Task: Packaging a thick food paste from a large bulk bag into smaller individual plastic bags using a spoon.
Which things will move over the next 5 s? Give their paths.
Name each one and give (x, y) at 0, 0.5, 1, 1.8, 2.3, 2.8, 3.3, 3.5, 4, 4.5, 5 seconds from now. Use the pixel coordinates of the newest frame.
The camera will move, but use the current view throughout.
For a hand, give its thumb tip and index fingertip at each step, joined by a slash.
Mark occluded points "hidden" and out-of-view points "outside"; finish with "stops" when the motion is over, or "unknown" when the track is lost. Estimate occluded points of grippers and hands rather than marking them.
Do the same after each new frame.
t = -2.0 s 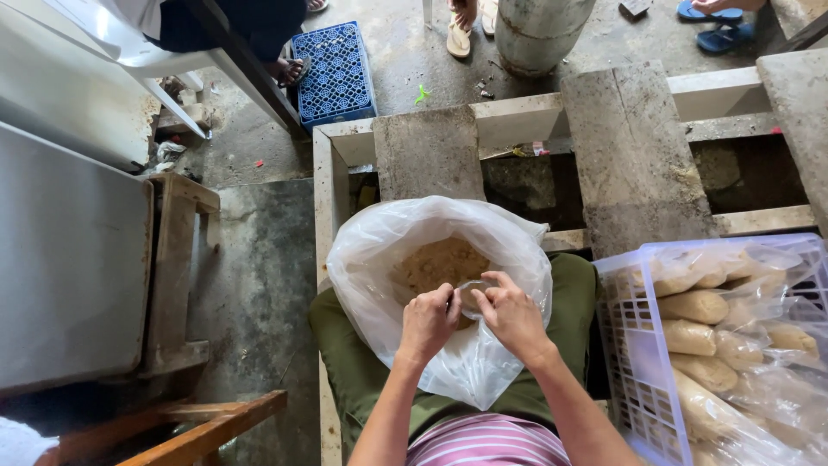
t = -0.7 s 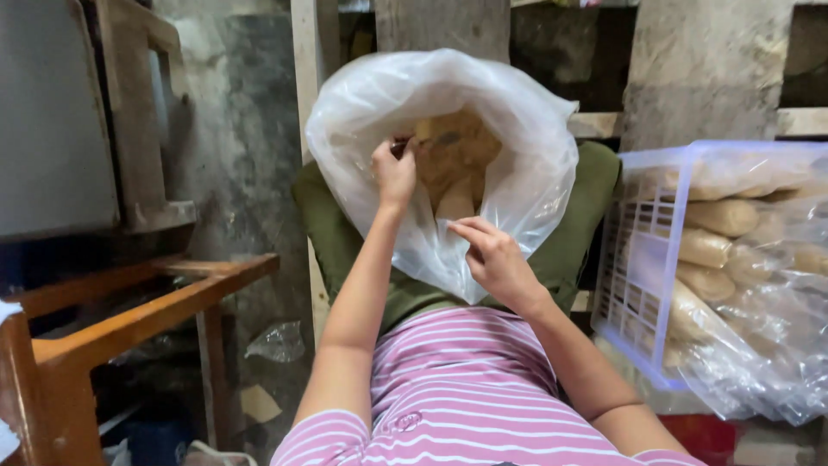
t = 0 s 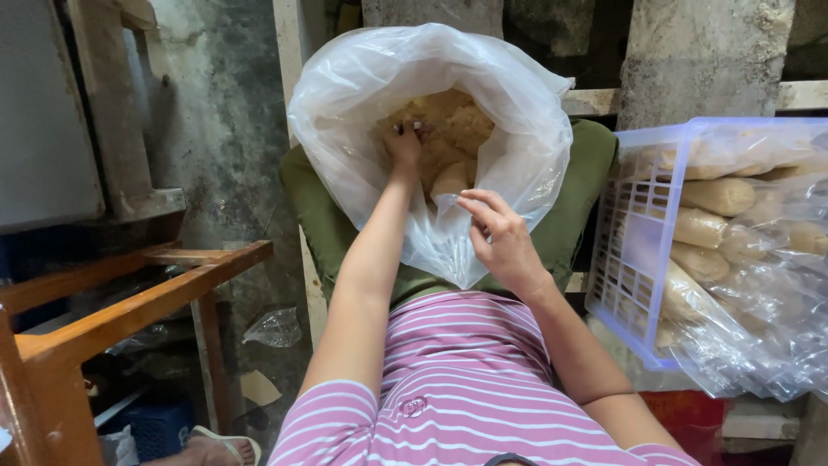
metal spoon with dark handle: (417, 128) (405, 120) (390, 120) hidden hidden hidden (425, 119) (429, 127) (429, 133) (393, 120) (377, 123)
small clear plastic bag: (448, 201) (459, 169) (463, 156) (479, 150) (473, 150) (470, 160) (454, 200) (454, 196) (461, 195) (465, 178) (462, 158)
left hand: (409, 114)/(417, 120) (357, 110)/(374, 115) (329, 93)/(351, 98) (479, 137)/(484, 124) (455, 171)/(475, 152) (446, 168)/(457, 158) (412, 99)/(415, 114) (425, 116)/(429, 119) (403, 116)/(413, 119) (340, 100)/(362, 107) (307, 91)/(339, 107)
right hand: (477, 225)/(456, 203) (480, 176)/(462, 149) (466, 165)/(479, 123) (476, 163)/(480, 123) (485, 165)/(478, 123) (489, 161)/(472, 137) (474, 222)/(453, 200) (474, 231)/(454, 211) (483, 219)/(461, 198) (483, 185)/(462, 155) (478, 164)/(467, 131)

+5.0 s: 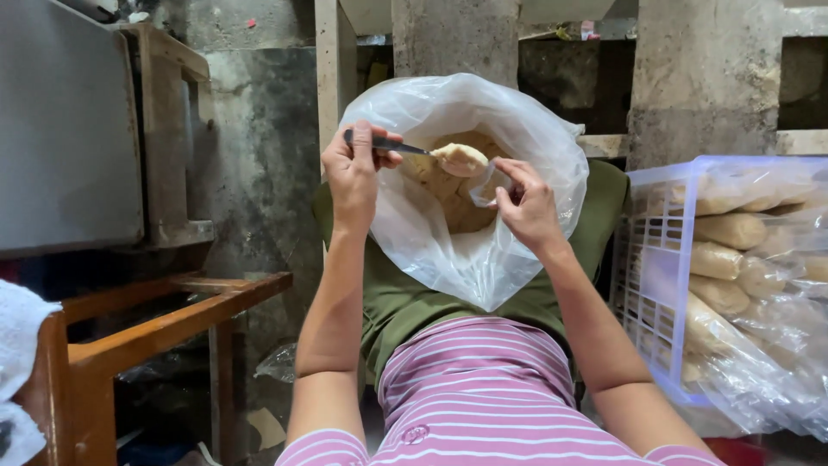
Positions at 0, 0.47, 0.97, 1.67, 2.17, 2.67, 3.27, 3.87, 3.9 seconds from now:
metal spoon with dark handle: (417, 150) (425, 152) (430, 154) (438, 169) (418, 150) (409, 147) stops
small clear plastic bag: (488, 186) (490, 188) (471, 226) (485, 214) (489, 190) (485, 186) stops
left hand: (360, 121)/(384, 135) (490, 175)/(494, 165) (406, 155)/(415, 158) (409, 164)/(423, 165) (369, 148)/(388, 152) (353, 145)/(374, 147) stops
right hand: (502, 192)/(492, 163) (499, 195)/(491, 160) (483, 241)/(470, 208) (497, 228)/(487, 194) (505, 200)/(496, 165) (501, 195)/(494, 161) stops

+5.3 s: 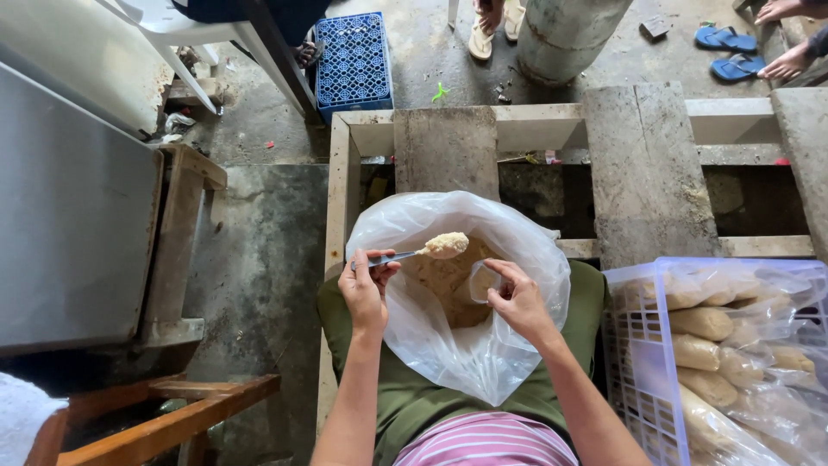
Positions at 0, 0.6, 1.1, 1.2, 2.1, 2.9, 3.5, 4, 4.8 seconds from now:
metal spoon with dark handle: (411, 254) (413, 257) (415, 258) (416, 258) (413, 257) (449, 258) (477, 258) (422, 261) (432, 258)
small clear plastic bag: (483, 282) (486, 285) (489, 280) (488, 283) (481, 278) (481, 284) (489, 277) (485, 304) (495, 294)
left hand: (357, 251)/(378, 254) (359, 252)/(379, 257) (362, 251)/(383, 256) (362, 250)/(383, 256) (348, 244)/(373, 251) (396, 226)/(421, 243) (487, 278)/(489, 275) (408, 263)/(419, 259) (399, 262)/(412, 258)
right hand: (493, 293)/(484, 262) (495, 295)/(488, 263) (498, 294)/(492, 262) (500, 293)/(495, 262) (491, 286)/(483, 253) (488, 285)/(484, 252) (501, 288)/(494, 253) (498, 325)/(490, 285) (507, 310)/(499, 277)

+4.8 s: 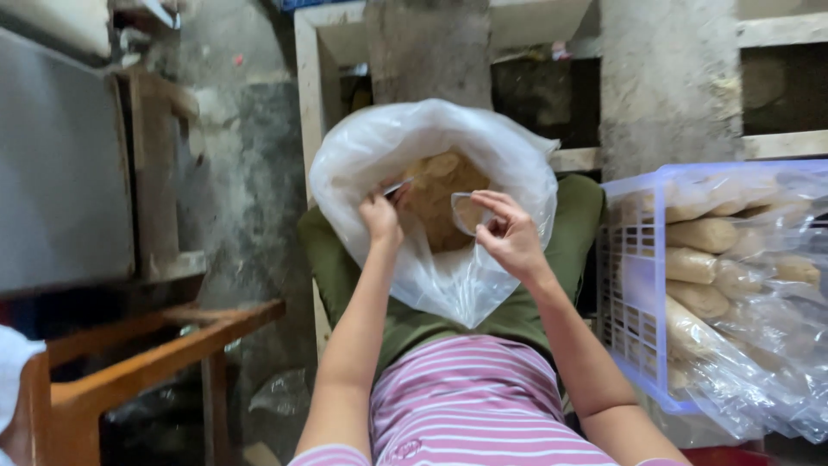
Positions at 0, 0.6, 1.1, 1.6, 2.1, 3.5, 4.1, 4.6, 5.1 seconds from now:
metal spoon with dark handle: (410, 179) (396, 173) (408, 194) (394, 190) (376, 185) (402, 179) (403, 185) (408, 186) (425, 188)
small clear plastic bag: (468, 215) (454, 205) (440, 207) (443, 209) (454, 205) (463, 198) (468, 197) (470, 200) (448, 239)
left hand: (375, 184)/(390, 180) (313, 156)/(353, 165) (405, 181)/(412, 196) (427, 196)/(426, 198) (350, 173)/(375, 184) (402, 163)/(399, 169) (405, 165)/(399, 178) (406, 161)/(402, 172) (422, 188)/(418, 179)
right hand: (481, 230)/(472, 196) (468, 211)/(463, 172) (456, 214)/(444, 179) (460, 212)/(446, 176) (473, 216)/(456, 178) (488, 214)/(468, 176) (491, 218)/(474, 177) (493, 220)/(476, 178) (464, 261)/(442, 225)

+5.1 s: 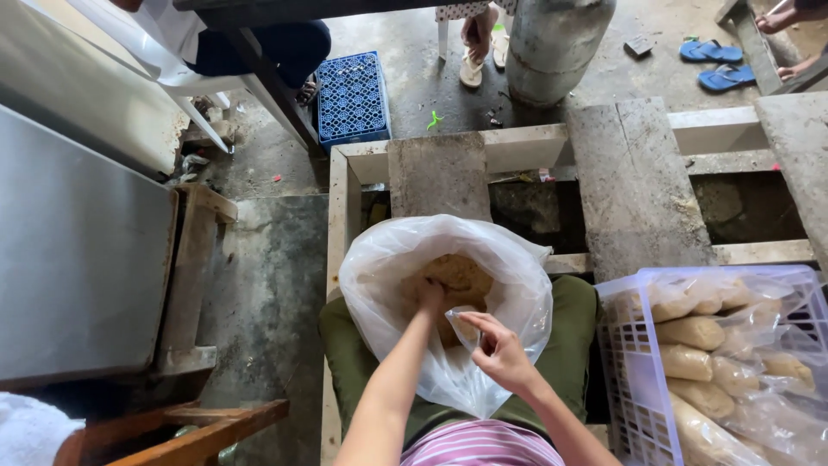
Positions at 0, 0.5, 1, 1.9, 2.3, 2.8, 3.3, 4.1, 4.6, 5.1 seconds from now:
metal spoon with dark handle: (437, 285) (419, 283) (417, 270) (434, 268) (438, 287) (435, 294) (432, 301) (431, 256) (440, 249) (436, 283)
small clear plastic bag: (463, 329) (472, 317) (474, 305) (473, 305) (480, 291) (480, 288) (477, 281) (467, 290) (475, 288) (484, 283)
left hand: (435, 285)/(431, 277) (415, 273)/(416, 274) (377, 254)/(387, 262) (440, 265)/(433, 270) (421, 269)/(425, 271) (435, 284)/(430, 274) (419, 276)/(419, 277) (403, 220)/(408, 231) (446, 241)/(439, 247) (429, 283)/(426, 280)
right hand: (478, 350)/(458, 316) (490, 342)/(475, 300) (496, 320)/(482, 281) (490, 315)/(480, 277) (494, 300)/(486, 258) (497, 292)/(487, 255) (491, 284)/(481, 247) (480, 294)/(475, 262) (488, 297)/(484, 261) (508, 288)/(498, 251)

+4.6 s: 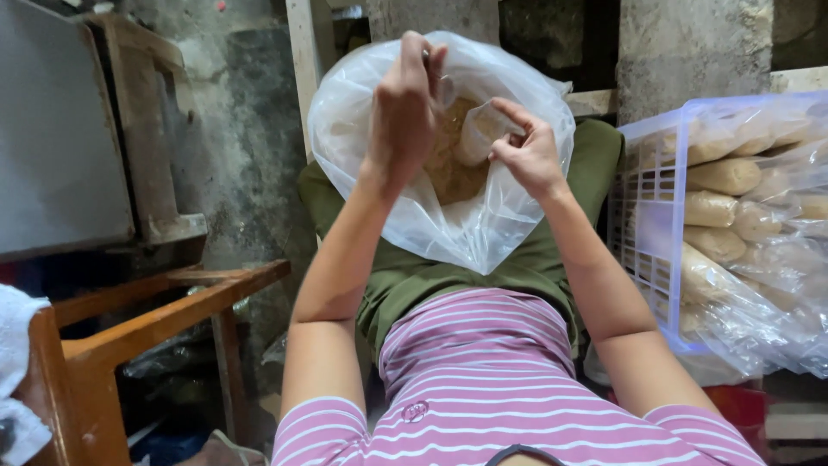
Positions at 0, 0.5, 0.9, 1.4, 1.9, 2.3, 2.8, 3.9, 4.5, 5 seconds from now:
metal spoon with dark handle: (437, 78) (433, 133) (431, 154) (422, 91) (437, 132) (443, 148) (444, 161) hidden hidden (440, 144)
small clear plastic bag: (480, 135) (493, 127) (491, 124) (473, 136) (488, 129) (502, 118) (501, 122) (494, 123) (490, 114) (495, 111)
left hand: (445, 63)/(436, 74) (423, 136)/(420, 134) (408, 125)/(410, 130) (387, 37)/(392, 58) (482, 58)/(469, 49) (436, 120)/(435, 125) (447, 136)/(441, 138) (499, 52)/(489, 61) (451, 146)/(442, 136) (435, 109)/(436, 115)
right hand: (496, 145)/(492, 100) (522, 131)/(514, 82) (511, 132)/(501, 86) (491, 139)/(479, 96) (510, 129)/(507, 86) (516, 129)/(511, 81) (521, 123)/(516, 78) (489, 124)/(490, 86) (510, 119)/(505, 78) (515, 119)/(509, 72)

